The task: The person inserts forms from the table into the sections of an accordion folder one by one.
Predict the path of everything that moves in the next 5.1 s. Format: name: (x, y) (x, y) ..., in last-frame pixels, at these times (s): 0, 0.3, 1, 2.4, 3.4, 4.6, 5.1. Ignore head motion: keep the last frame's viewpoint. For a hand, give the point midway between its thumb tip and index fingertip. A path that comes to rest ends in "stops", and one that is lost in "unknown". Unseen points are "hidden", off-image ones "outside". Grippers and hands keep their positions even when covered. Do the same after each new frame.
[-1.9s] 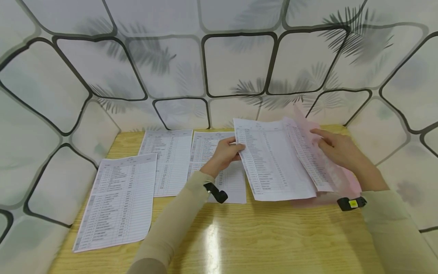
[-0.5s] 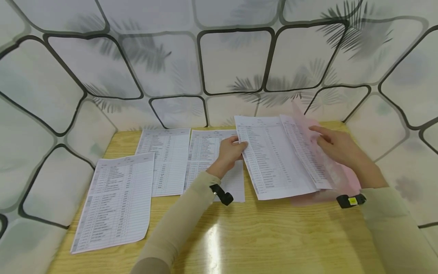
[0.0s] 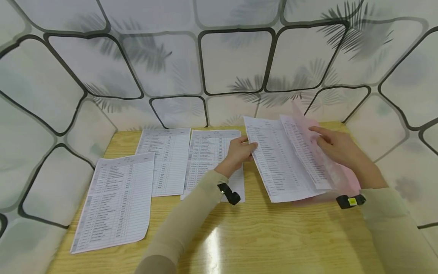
pink accordion folder: (323, 159) (322, 159) (322, 159) (320, 159) (318, 160) (316, 159) (314, 159)
printed paper form: (284, 158) (287, 158) (286, 159) (297, 159) (301, 160) stops
left hand: (256, 140) (259, 141) (258, 146) (274, 148) (280, 148) (285, 148) (287, 148)

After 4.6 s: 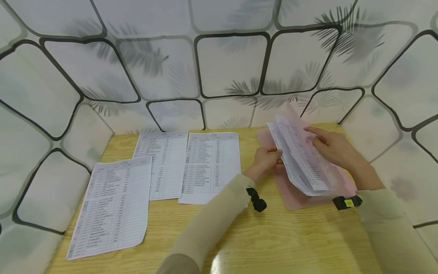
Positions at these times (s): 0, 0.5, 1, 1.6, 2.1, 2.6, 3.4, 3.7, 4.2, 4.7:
left hand: (281, 150) (283, 150) (287, 150) (283, 152) (261, 153) (223, 149) (161, 158) (132, 172) (85, 194) (77, 200)

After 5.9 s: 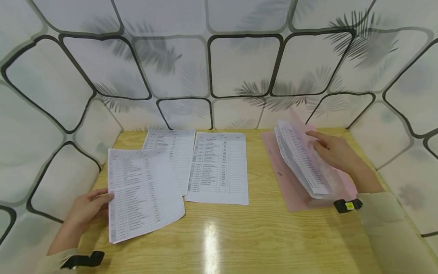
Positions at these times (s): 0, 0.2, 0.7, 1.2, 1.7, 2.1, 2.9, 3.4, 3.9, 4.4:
printed paper form: (142, 193) (148, 190) (168, 182) (191, 178) (216, 176) (226, 173) (248, 173) (253, 167) (261, 165) (267, 165)
left hand: (113, 190) (119, 188) (140, 181) (162, 175) (186, 171) (198, 168) (219, 164) (223, 160) (230, 159) (236, 161)

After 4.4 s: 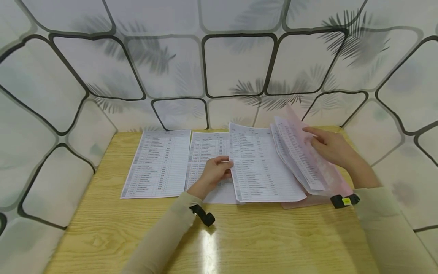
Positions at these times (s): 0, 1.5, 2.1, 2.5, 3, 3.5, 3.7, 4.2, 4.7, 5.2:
printed paper form: (263, 164) (274, 165) (272, 161) (278, 161) (281, 162) (287, 163) (288, 163) (290, 163) (293, 163) (295, 163)
left hand: (232, 161) (244, 160) (243, 158) (247, 156) (253, 158) (260, 160) (261, 160) (261, 160) (269, 160) (274, 160)

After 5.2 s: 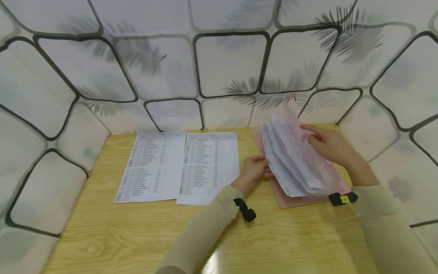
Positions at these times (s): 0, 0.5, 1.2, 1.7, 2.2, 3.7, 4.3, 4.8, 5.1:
left hand: (270, 159) (272, 159) (275, 162) (276, 161) (277, 160) (205, 155) (187, 156) (180, 157) (174, 157)

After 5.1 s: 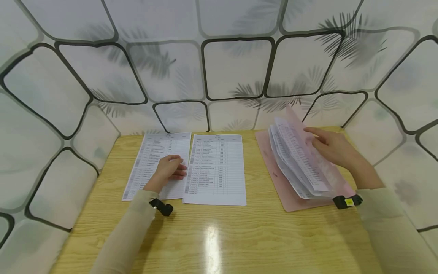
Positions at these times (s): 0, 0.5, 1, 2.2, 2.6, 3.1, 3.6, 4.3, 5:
printed paper form: (216, 169) (216, 169) (216, 169) (218, 172) (220, 173) (220, 174) (219, 176) (234, 170) (244, 171)
left hand: (181, 158) (189, 160) (192, 163) (191, 164) (194, 165) (194, 159) (197, 161) (211, 158) (222, 158)

